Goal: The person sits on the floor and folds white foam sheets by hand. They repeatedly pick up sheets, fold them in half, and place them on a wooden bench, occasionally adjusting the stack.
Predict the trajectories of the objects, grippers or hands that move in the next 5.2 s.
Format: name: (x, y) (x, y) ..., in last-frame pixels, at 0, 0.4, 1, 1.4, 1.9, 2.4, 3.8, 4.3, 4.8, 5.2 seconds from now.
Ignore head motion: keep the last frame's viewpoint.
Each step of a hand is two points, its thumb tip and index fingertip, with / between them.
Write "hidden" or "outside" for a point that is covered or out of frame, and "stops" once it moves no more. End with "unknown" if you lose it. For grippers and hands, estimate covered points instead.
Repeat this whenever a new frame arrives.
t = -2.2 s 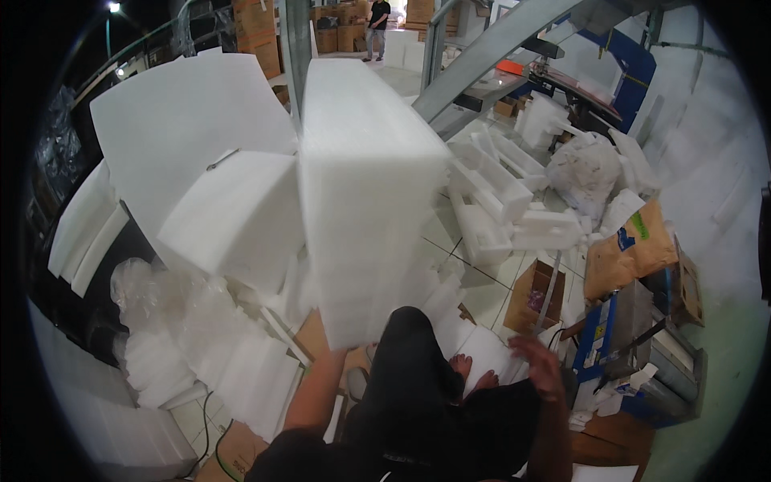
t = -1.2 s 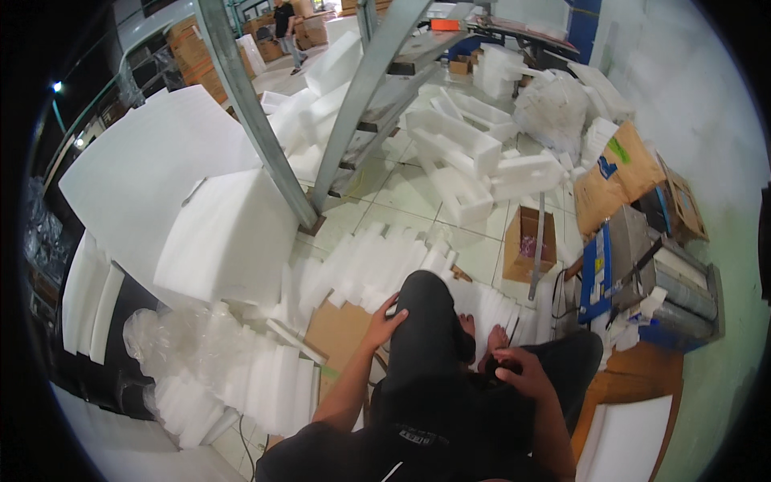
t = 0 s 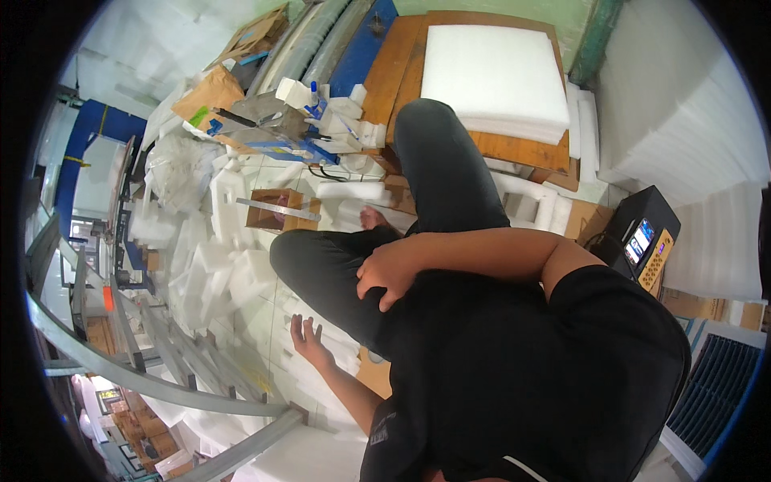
pair of short white foam strips: (353, 192) (353, 192) (353, 192) (353, 192) hidden hidden (404, 61) (393, 72) stops
left hand: (306, 322)/(294, 316) (333, 255)/(326, 246) (401, 237)/(388, 225) (400, 223)/(397, 212) (381, 210)/(385, 199) (380, 198)/(377, 180) (390, 90)/(405, 65) (385, 141)/(362, 119) unknown
right hand: (385, 310)/(363, 296) (412, 267)/(395, 246) (570, 205)/(566, 184) (589, 214)/(586, 197) (581, 216)/(580, 196) (558, 207)/(562, 193) (555, 213)/(563, 205) (614, 131)/(612, 132) (568, 155)/(575, 162) (557, 142)/(570, 152)

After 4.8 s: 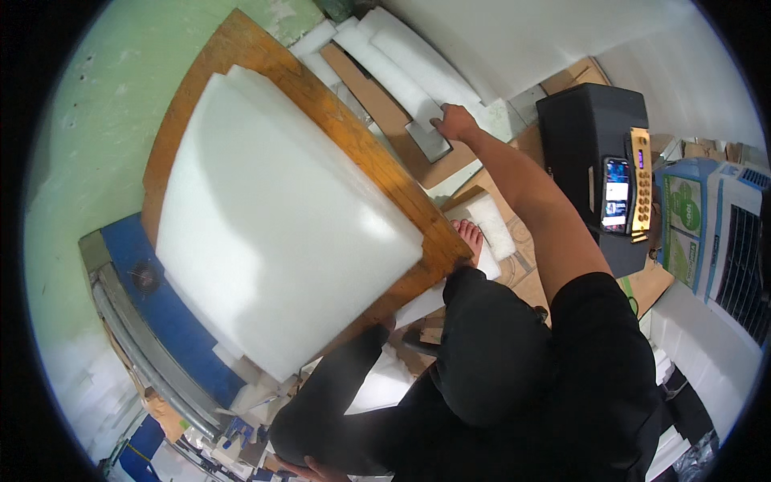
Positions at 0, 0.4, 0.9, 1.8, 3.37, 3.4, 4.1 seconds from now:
long white foam strip: (398, 75) (390, 78) (424, 87) (173, 311) (162, 408) (163, 409) (156, 397)
right hand: (431, 122)/(445, 113) (404, 118)/(428, 107) (460, 148)/(475, 138) (379, 191)/(344, 156) (159, 381)/(146, 391) (159, 382)/(147, 392) (157, 384)/(144, 383)

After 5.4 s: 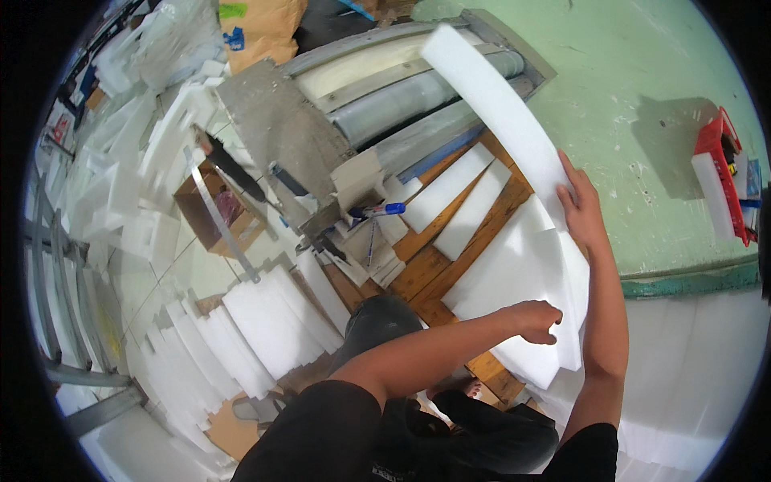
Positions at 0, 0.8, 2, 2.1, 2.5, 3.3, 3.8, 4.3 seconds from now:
long white foam strip: (504, 114) (528, 44) (559, 139) (574, 179) (575, 281) (527, 60) (433, 49) (593, 205)
left hand: (549, 343)/(552, 323) (534, 337)/(541, 315) (577, 229)/(579, 220) (554, 195)/(573, 200) (510, 177)/(532, 173) (474, 169)/(474, 167) (523, 197)/(526, 190) (508, 204)/(494, 187)
right hand: (561, 190)/(559, 152) (488, 77)/(505, 70) (580, 153)/(558, 132) (577, 210)/(562, 183) (596, 357)/(590, 347) (470, 82)/(484, 78) (426, 48)/(435, 47) (609, 219)/(584, 205)

